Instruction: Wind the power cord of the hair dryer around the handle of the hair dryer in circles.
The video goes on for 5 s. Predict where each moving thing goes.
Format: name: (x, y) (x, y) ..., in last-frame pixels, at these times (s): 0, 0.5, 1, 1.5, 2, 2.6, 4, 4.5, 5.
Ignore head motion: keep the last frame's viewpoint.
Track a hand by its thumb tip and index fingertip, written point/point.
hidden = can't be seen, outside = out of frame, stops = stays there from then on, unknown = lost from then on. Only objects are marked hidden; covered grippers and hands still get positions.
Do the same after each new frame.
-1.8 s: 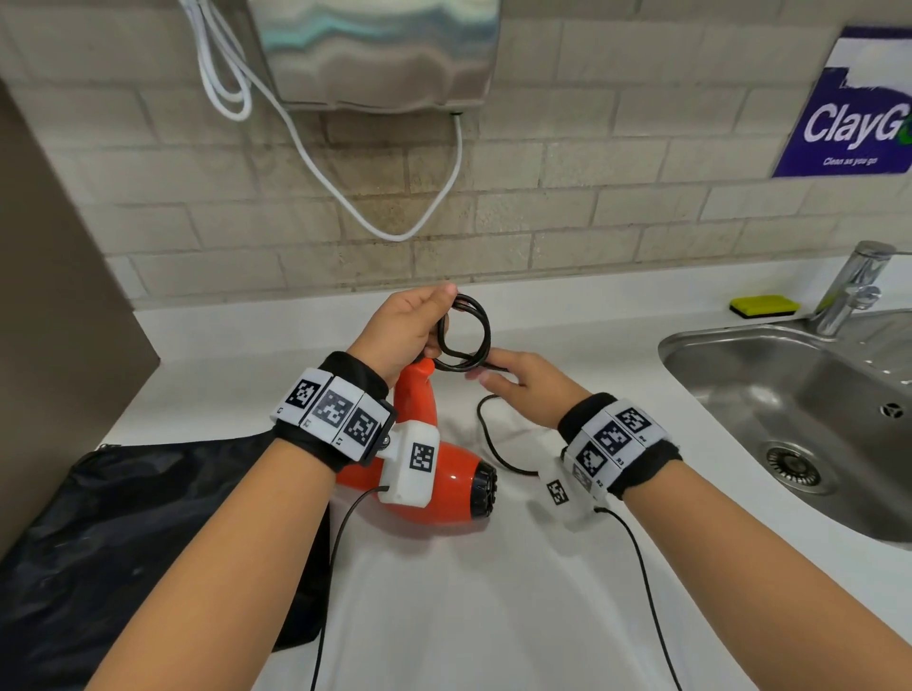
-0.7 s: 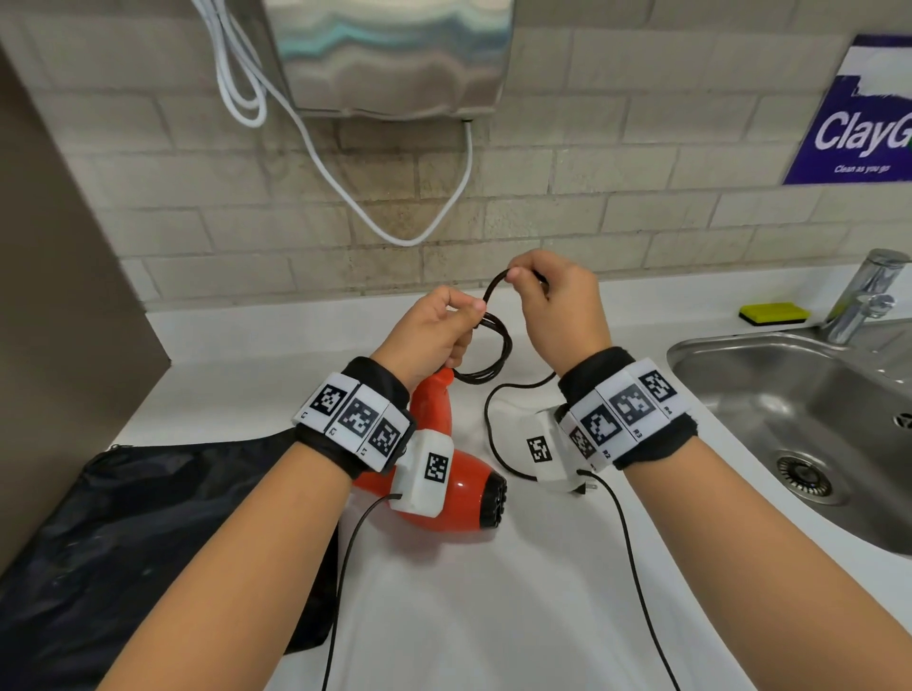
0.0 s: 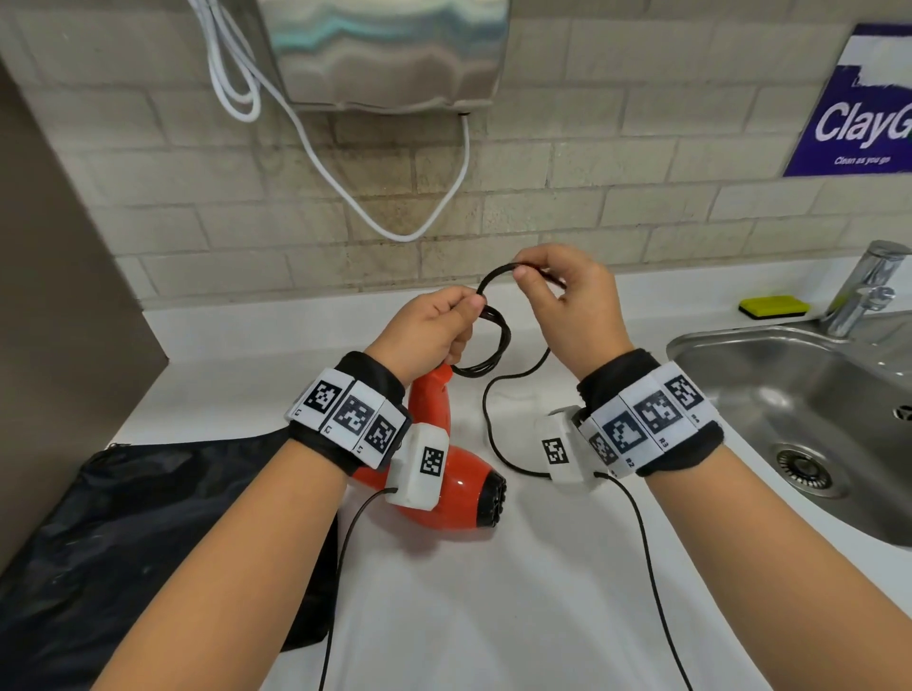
left hand: (479, 298)/(482, 319) (465, 289)/(476, 309) (460, 280)/(466, 300) (468, 286)/(484, 311) (460, 287)/(493, 297) (451, 279)/(480, 292) (456, 285)/(483, 283) (448, 280)/(477, 299) (456, 284)/(483, 301)
right hand: (517, 264)/(509, 260) (553, 474)/(564, 464) (513, 384)/(514, 386) (481, 332)/(496, 324) (484, 355)/(480, 343) (528, 393)/(515, 383) (516, 382)/(496, 360) (581, 403)/(566, 407) (475, 297)/(486, 312)

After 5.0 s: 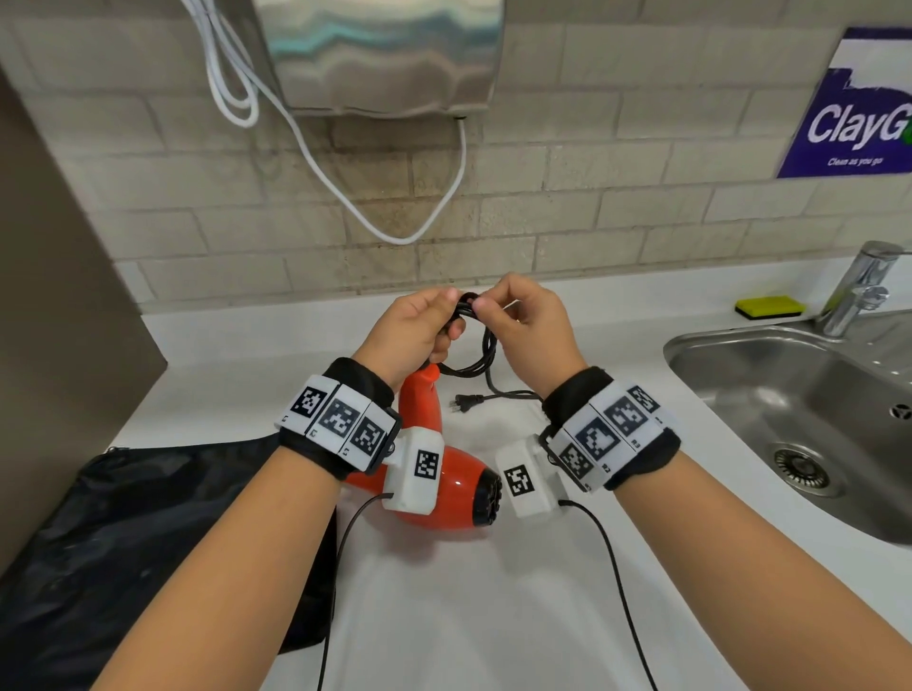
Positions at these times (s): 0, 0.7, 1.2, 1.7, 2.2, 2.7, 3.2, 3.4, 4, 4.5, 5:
black power cord: (487, 348) (493, 369) (483, 352) (503, 356) (491, 337) (485, 331) (494, 333) (497, 331) (501, 331) (500, 330) (498, 321)
left hand: (453, 286)/(480, 302) (482, 303)/(495, 321) (449, 289)/(473, 313) (483, 309)/(509, 319) (454, 297)/(474, 310) (445, 291)/(470, 293) (455, 290)/(479, 301) (455, 285)/(472, 305) (461, 284)/(474, 305) (468, 294)/(489, 295) (461, 287)/(480, 286)
right hand: (472, 299)/(483, 314) (460, 339)/(480, 326) (478, 339)/(471, 366) (503, 278)/(497, 300) (516, 333)/(504, 345) (567, 313)/(527, 348) (523, 457)/(528, 452) (540, 456)/(543, 454) (549, 412)/(556, 402) (558, 362)/(555, 373) (574, 302)/(585, 324)

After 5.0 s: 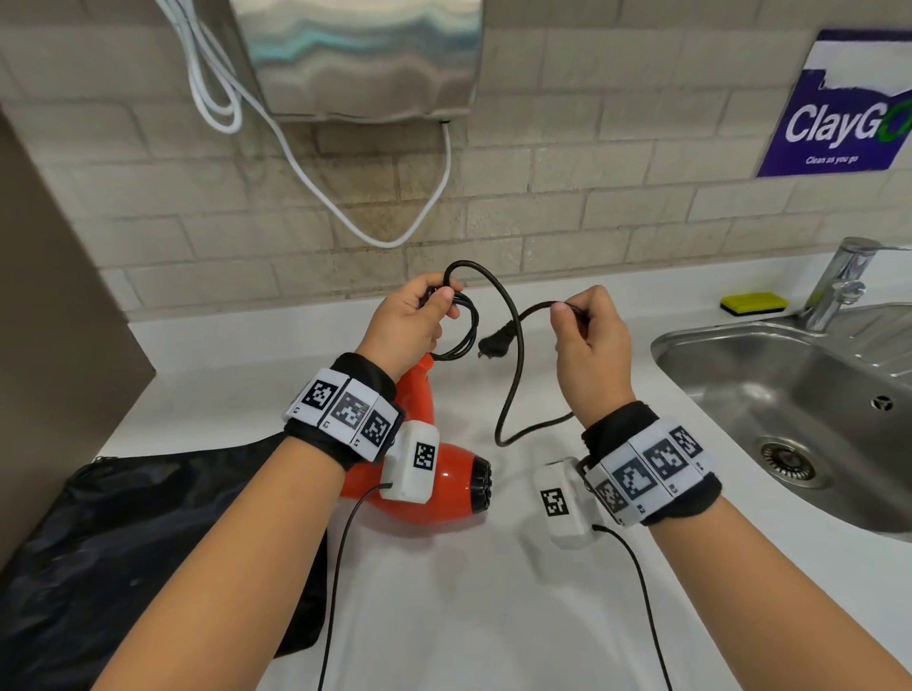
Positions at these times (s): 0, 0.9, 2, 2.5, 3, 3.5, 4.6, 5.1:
black power cord: (482, 322) (474, 326) (475, 340) (475, 343) (478, 343) (462, 338) (476, 342) (478, 336)
left hand: (445, 289)/(463, 288) (442, 288)/(461, 288) (460, 303)/(487, 298) (453, 299)/(478, 301) (450, 295)/(473, 296) (420, 280)/(449, 292) (434, 281)/(453, 308) (431, 287)/(452, 300)
right hand: (556, 302)/(566, 324) (527, 314)/(534, 315) (476, 352)/(456, 310) (473, 357)/(465, 343) (550, 347)/(544, 357) (560, 427)/(565, 438) (512, 353)/(495, 353) (562, 396)/(560, 395)

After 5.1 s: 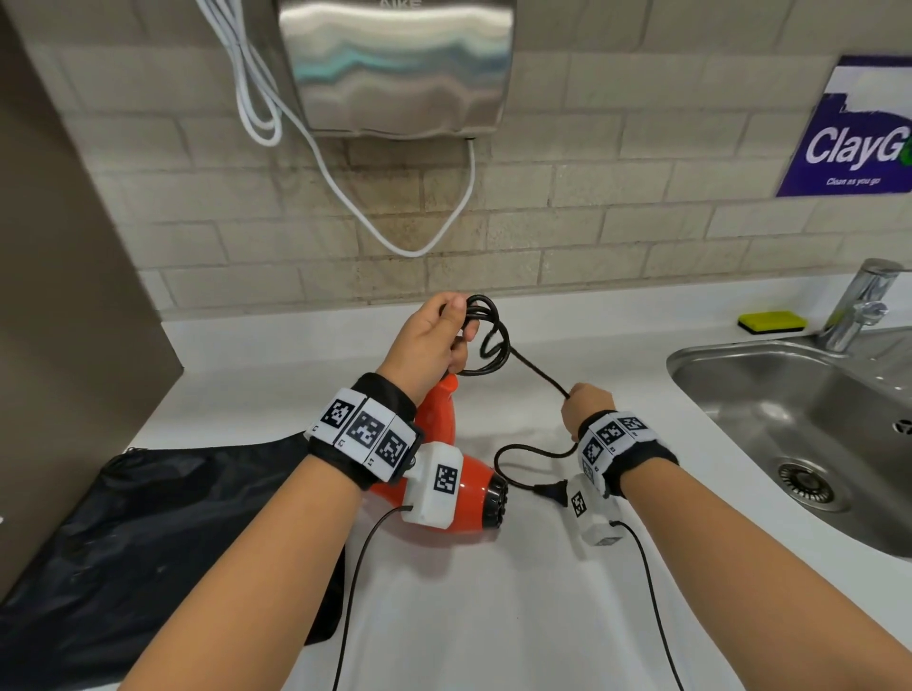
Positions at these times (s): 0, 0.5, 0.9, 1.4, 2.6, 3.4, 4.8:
black power cord: (497, 345) (487, 343) (500, 352) (502, 362) (522, 355) (497, 337) (501, 328)
left hand: (457, 295)/(476, 309) (448, 292)/(467, 310) (465, 306)/(490, 316) (468, 301)/(490, 318) (502, 326)/(522, 318) (472, 306)/(490, 311) (475, 299)/(490, 305)
right hand: (578, 406)/(575, 406) (544, 374)/(516, 343) (494, 300)/(483, 296) (478, 323)/(491, 313) (537, 257)/(525, 276) (579, 335)/(563, 337) (536, 337)/(544, 319)

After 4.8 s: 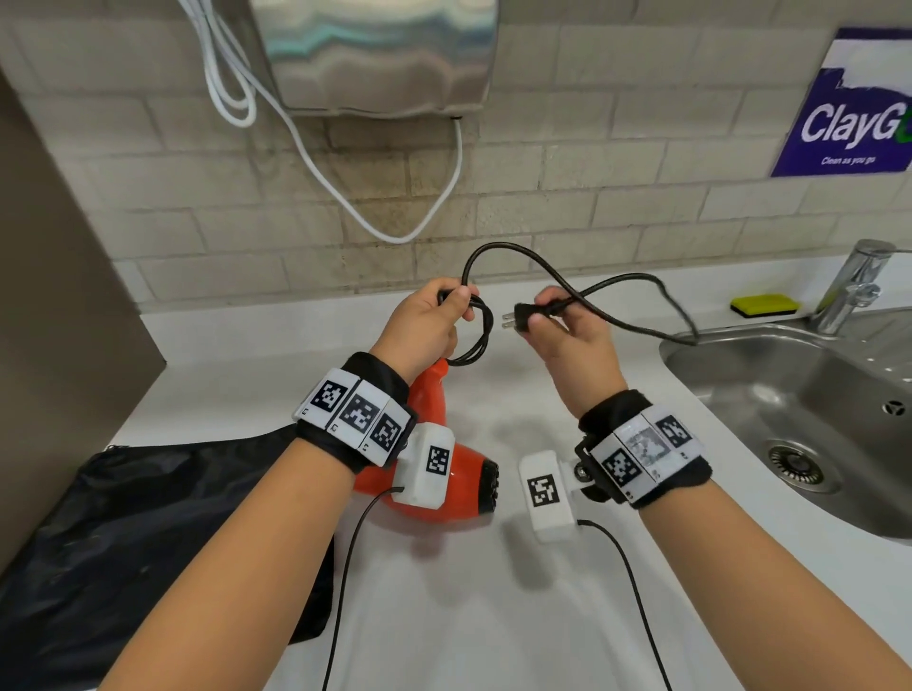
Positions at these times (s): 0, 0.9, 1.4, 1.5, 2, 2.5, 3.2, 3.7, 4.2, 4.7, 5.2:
black power cord: (489, 316) (496, 317) (488, 333) (488, 335) (488, 338) (485, 338) (477, 339) (481, 352) (482, 368) (480, 350) (498, 345)
left hand: (461, 286)/(477, 292) (460, 295)/(482, 295) (459, 285)/(478, 299) (454, 283)/(474, 298) (455, 284)/(475, 295) (453, 286)/(472, 300) (447, 284)/(463, 301) (453, 283)/(465, 304) (473, 296)/(469, 316) (439, 305)/(455, 309) (481, 318)/(498, 321)
right hand: (525, 324)/(533, 306) (471, 336)/(466, 316) (545, 379)/(538, 366) (548, 398)/(544, 377) (498, 368)/(478, 335) (520, 356)/(508, 354) (514, 351)/(473, 298) (471, 306)/(478, 304) (461, 333)/(492, 326) (493, 336)/(496, 367) (500, 258)/(494, 276)

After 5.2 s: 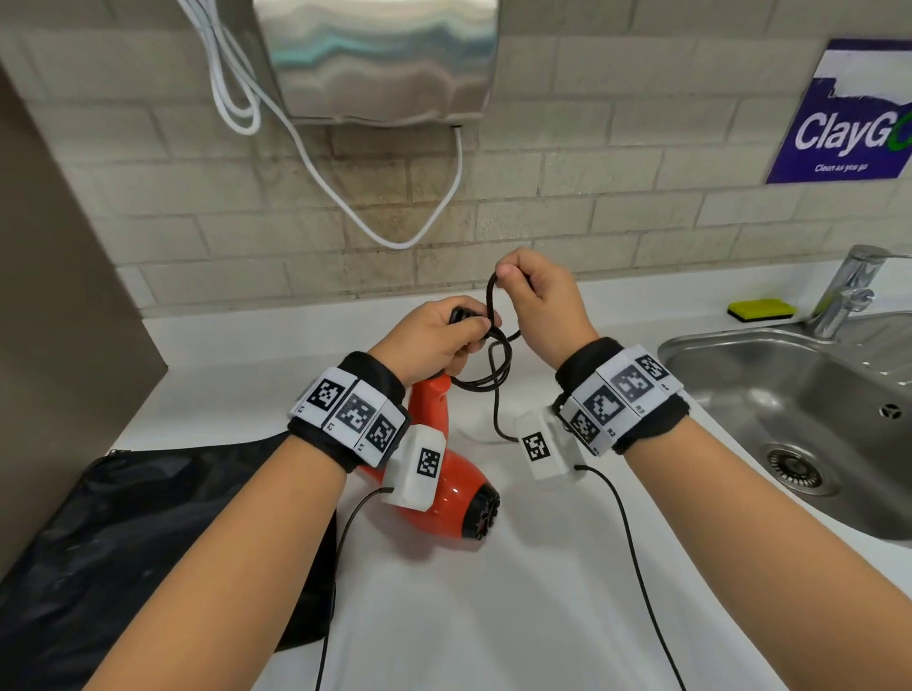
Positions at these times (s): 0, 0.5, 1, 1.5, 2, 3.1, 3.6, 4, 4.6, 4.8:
black power cord: (500, 349) (495, 340) (492, 336) (493, 332) (499, 335) (490, 342) (489, 349) (492, 353) (487, 344) (493, 348)
left hand: (483, 323)/(500, 326) (476, 313)/(493, 316) (468, 303)/(481, 312) (472, 303)/(487, 305) (481, 306)/(498, 319) (462, 292)/(476, 308) (471, 294)/(479, 310) (477, 299)/(486, 316) (462, 311)/(466, 317) (477, 319)/(491, 311)
right hand: (501, 263)/(496, 281) (540, 424)/(532, 407) (552, 418)/(535, 420) (499, 346)/(504, 329) (494, 343)/(476, 312) (515, 280)/(503, 301) (496, 306)/(484, 307) (464, 332)/(481, 307) (504, 337)/(517, 360) (513, 283)/(516, 305)

